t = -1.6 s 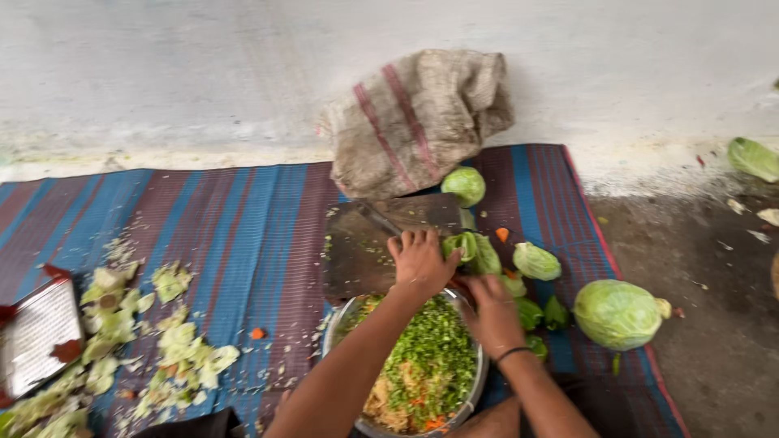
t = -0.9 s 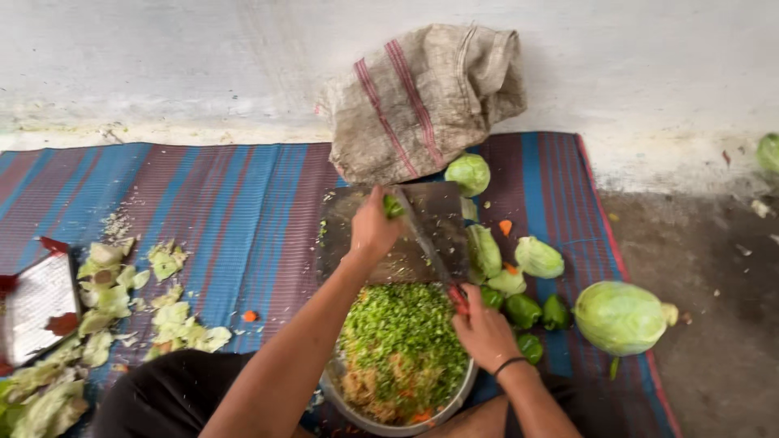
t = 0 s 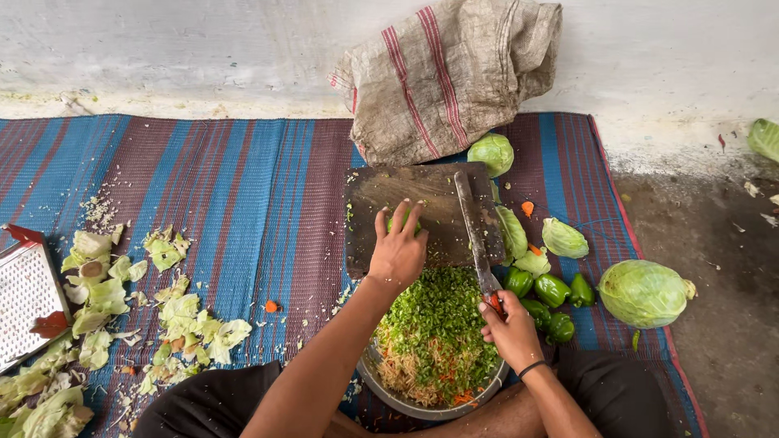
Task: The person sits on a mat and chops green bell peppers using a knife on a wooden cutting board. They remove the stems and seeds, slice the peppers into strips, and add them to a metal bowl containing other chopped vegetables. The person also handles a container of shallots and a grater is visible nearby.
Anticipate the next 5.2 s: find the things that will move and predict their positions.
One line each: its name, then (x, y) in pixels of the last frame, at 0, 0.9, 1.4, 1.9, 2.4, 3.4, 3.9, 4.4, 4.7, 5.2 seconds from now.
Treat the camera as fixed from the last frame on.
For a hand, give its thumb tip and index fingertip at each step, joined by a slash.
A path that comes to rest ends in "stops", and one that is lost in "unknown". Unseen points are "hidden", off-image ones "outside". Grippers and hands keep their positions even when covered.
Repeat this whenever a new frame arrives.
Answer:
blue plastic tray of shallots: hidden hidden hidden outside outside (671, 354) (624, 265) stops
large cabbage: (644, 293) (644, 293) (644, 293) (644, 293) (644, 293) (634, 258) (576, 155) stops
peeled shallot: hidden hidden hidden hidden hidden hidden outside outside (692, 418) (694, 430)
left hand: (421, 247)/(421, 239) (423, 241)/(418, 240) (308, 223)/(274, 192) (322, 220)/(293, 191) (321, 228)/(297, 200) (349, 238)/(335, 213) (348, 231)/(337, 211) (333, 228)/(324, 219) (329, 229)/(317, 223) (337, 217)/(322, 205)
right hand: (482, 305)/(487, 298) (482, 297)/(492, 284) (492, 295)/(501, 280) (727, 381)/(750, 377) outside (683, 274)/(688, 266) (655, 204)/(661, 198) outside (702, 434)/(696, 426) (687, 434)/(683, 430)

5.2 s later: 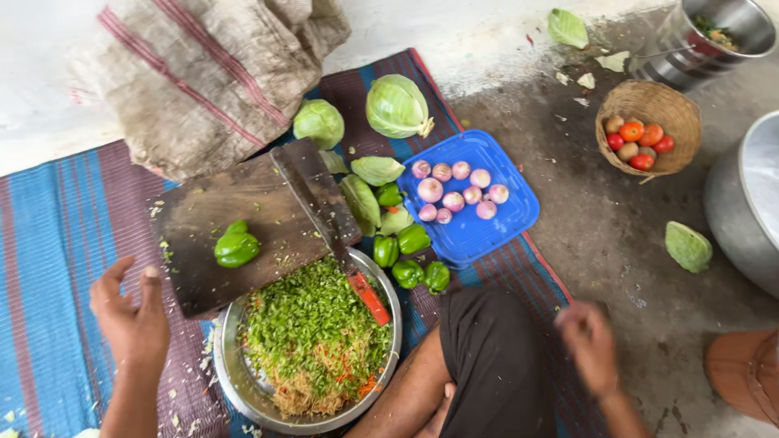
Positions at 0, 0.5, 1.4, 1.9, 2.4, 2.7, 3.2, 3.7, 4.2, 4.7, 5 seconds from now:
small knife with brown handle: hidden hidden hidden hidden hidden hidden (377, 272) (357, 306) (362, 283) (433, 225) (437, 221)
peeled shallot: (562, 316) (448, 200) hidden hidden hidden hidden hidden hidden hidden hidden hidden
green bell pepper: (386, 251) (386, 251) (386, 251) (386, 251) (386, 251) (386, 251) (386, 251) (386, 251) (386, 251) (386, 251) (367, 252)
left hand: (154, 269)/(132, 262) (168, 278)/(145, 267) (187, 277)/(163, 260) (207, 273)/(181, 250) (221, 275)/(198, 248) (227, 275)/(207, 250) (334, 271)/(340, 251) (335, 271)/(340, 257) (262, 257)/(249, 227) (369, 271)/(368, 247) (392, 263)/(397, 239)
right hand: (562, 318)/(560, 316) (449, 205)/(446, 199) (388, 212)/(375, 194) (567, 321)/(600, 291) (593, 390)/(610, 384) (608, 353)/(619, 343) (396, 261)/(369, 283) (364, 295)/(349, 308) (360, 301)/(361, 287) (424, 246)/(428, 244) (427, 234)/(428, 237)

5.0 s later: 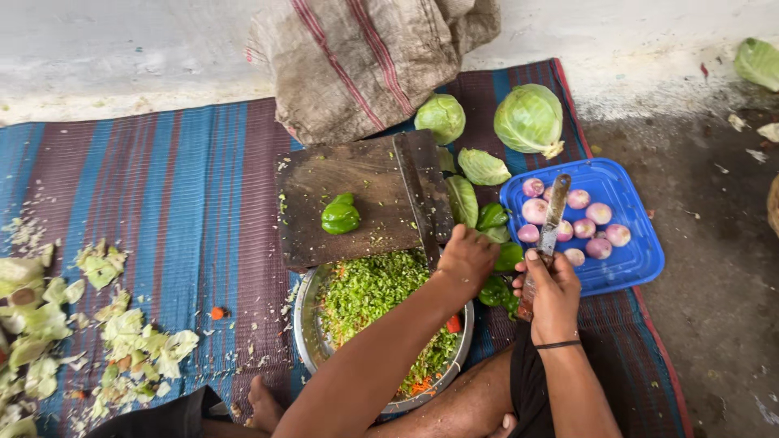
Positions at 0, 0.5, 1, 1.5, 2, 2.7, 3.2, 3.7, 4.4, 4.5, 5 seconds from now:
small knife with brown handle: (545, 245) (520, 244) (266, 225) (251, 236) (236, 222) (371, 286) (188, 262) (139, 265) (252, 299) (249, 311) (180, 344)
green bell pepper: (462, 253) (432, 244) (245, 243) (212, 238) (230, 241) (217, 238) (186, 273) (143, 274) (142, 282) (124, 284) (130, 277)
left hand: (481, 273)/(492, 250) (437, 255)/(420, 226) (246, 250)/(247, 228) (187, 245)/(204, 219) (234, 258)/(219, 214) (179, 233)/(209, 215) (155, 248)/(180, 247) (105, 258)/(136, 266) (93, 257)/(115, 257) (79, 269)/(101, 269) (101, 256)/(119, 273)
right hand: (531, 254)/(530, 259) (494, 257)/(496, 261) (261, 263)/(281, 244) (244, 242)/(260, 251) (229, 247)/(238, 236) (346, 310)/(351, 288) (185, 293)/(194, 289) (130, 285)/(143, 290) (242, 327)/(255, 296) (241, 318)/(253, 299) (109, 308)/(109, 292)

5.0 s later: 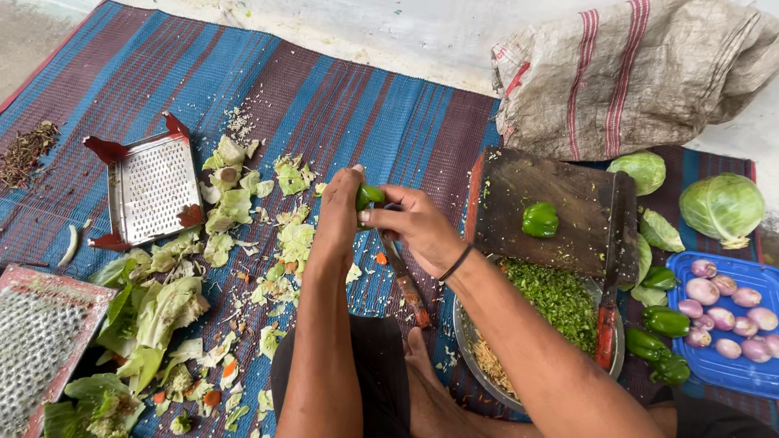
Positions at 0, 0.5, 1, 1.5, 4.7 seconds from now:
green bell pepper: (369, 198) (327, 204) (345, 201) (363, 214) (486, 321)
left hand: (356, 171)/(360, 191) (325, 168)/(333, 183) (336, 175)/(338, 192) (357, 184)/(348, 187) (495, 308)/(500, 291)
right hand: (364, 217)/(358, 204) (374, 247)/(377, 249) (421, 203)/(439, 165) (405, 259)/(408, 237) unknown

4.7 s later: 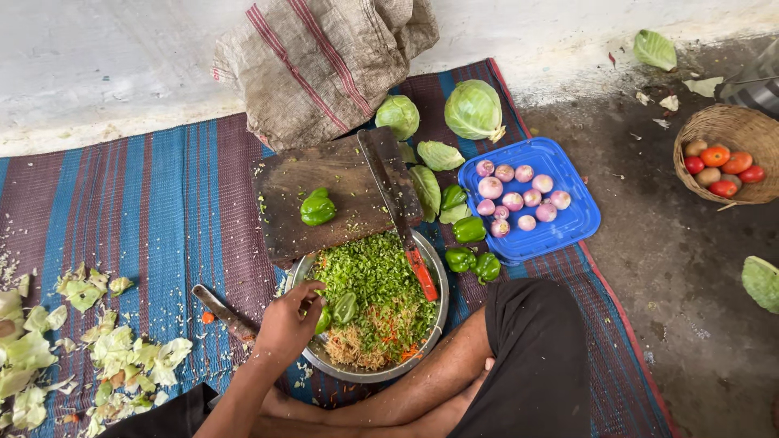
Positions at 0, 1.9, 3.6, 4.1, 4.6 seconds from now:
left hand: (323, 302)/(322, 283) (303, 267)/(284, 236) (295, 263)/(276, 235) stops

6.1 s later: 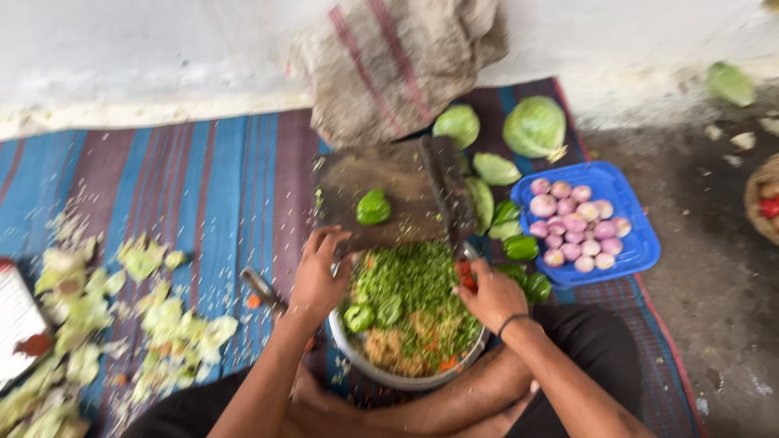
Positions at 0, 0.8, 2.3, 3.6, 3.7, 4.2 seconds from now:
pinch of noodles: hidden hidden (391, 336) (603, 194) stops
left hand: (350, 262)/(347, 239) (364, 299)/(364, 290) (345, 278)/(347, 266) (341, 290)/(338, 279) (340, 291)/(337, 279) (347, 288)/(349, 274)
right hand: (460, 290)/(477, 272) (461, 277)/(470, 258) (392, 337)/(386, 329) (625, 187)/(619, 178) (618, 188)/(612, 181) (617, 173)/(618, 172)

